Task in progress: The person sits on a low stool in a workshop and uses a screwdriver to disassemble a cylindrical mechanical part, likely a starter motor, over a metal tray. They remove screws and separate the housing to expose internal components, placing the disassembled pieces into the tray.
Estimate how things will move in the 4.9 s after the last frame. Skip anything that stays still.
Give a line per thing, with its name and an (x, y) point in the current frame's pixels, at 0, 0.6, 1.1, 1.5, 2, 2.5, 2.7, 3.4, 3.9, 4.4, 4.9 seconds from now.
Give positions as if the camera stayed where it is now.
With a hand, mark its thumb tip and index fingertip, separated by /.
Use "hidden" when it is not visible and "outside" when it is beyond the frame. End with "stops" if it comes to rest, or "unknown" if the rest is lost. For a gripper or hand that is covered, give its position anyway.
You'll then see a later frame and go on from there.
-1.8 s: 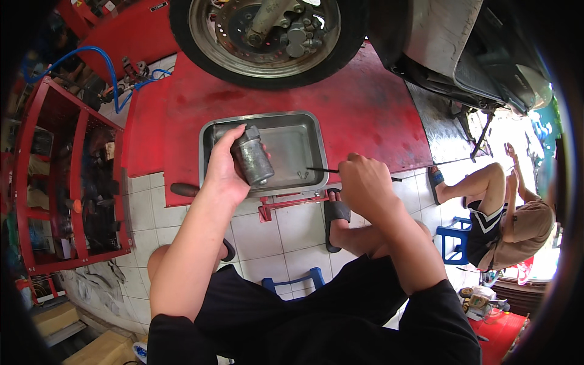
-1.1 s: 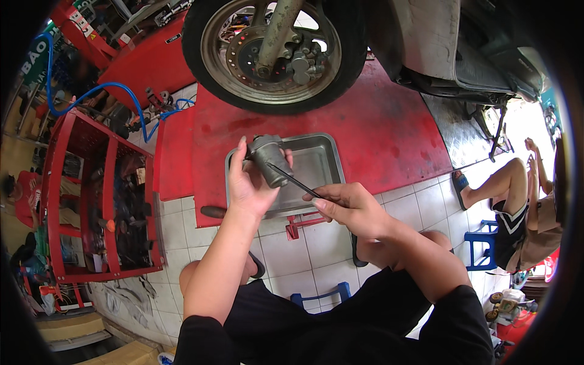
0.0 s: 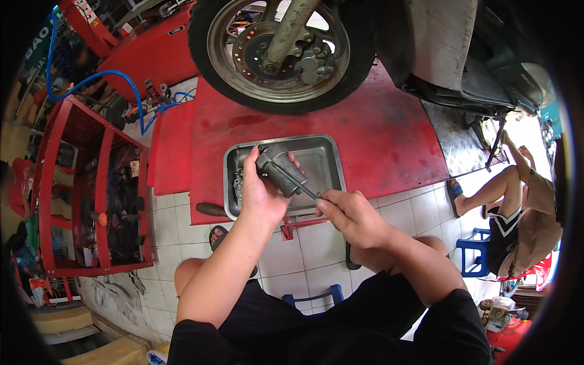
cylindrical metal starter motor: (281, 171) (285, 171) (289, 175) (294, 175) (299, 181) (295, 182) (290, 179) (297, 177) stops
long black screwdriver shaft: (315, 197) (314, 198) (314, 220) (311, 222) (313, 230) (311, 236) (302, 234) (320, 230) (320, 223) stops
left hand: (253, 146)/(281, 151) (258, 147)/(282, 153) (268, 145)/(289, 156) (273, 145)/(291, 156) (278, 149)/(300, 162) (277, 148)/(296, 161) stops
right hand: (322, 202)/(322, 213) (322, 207)/(322, 207) (310, 238)/(308, 229) (312, 238)/(306, 230) (312, 244)/(308, 234) (300, 243)/(308, 238) (300, 238)/(293, 231) (310, 239)/(314, 233) (316, 235)/(313, 229) (314, 238)/(312, 232) (314, 238)/(305, 227)

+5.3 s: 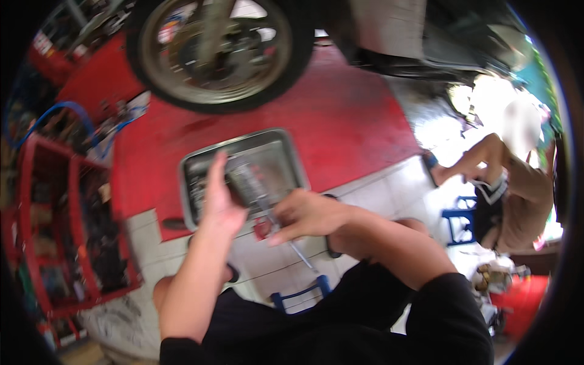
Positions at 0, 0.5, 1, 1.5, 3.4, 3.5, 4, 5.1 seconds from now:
cylindrical metal starter motor: (246, 183) (232, 183) (247, 184) (241, 181) (226, 181) stops
long black screwdriver shaft: (279, 231) (268, 236) (280, 234) (284, 226) (314, 182) (322, 171) (319, 167) (335, 183)
left hand: (219, 151)/(241, 161) (209, 153)/(229, 160) (224, 153)/(245, 162) (215, 154)/(238, 162) (201, 155)/(218, 162) (199, 155)/(217, 163) stops
right hand: (272, 244)/(274, 236) (262, 247)/(259, 236) (272, 242)/(271, 230) (282, 241)/(282, 230) (329, 188)/(327, 189) (325, 181)/(322, 177) (316, 179)/(316, 177) (327, 197)/(328, 197)

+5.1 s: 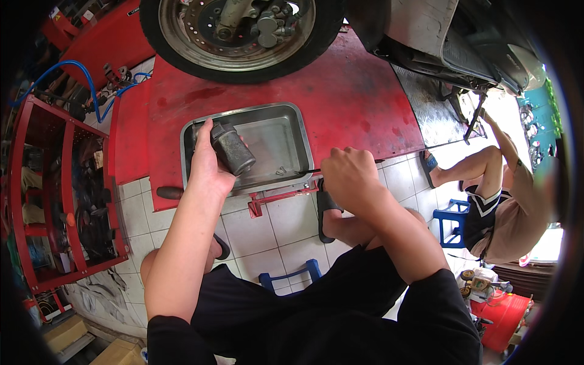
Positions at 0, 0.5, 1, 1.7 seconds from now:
long black screwdriver shaft: (345, 165) (322, 166) (314, 163) (325, 156)
right hand: (335, 177)/(335, 177) (321, 177)/(321, 176) (313, 173)/(309, 166) (322, 168)/(321, 165)

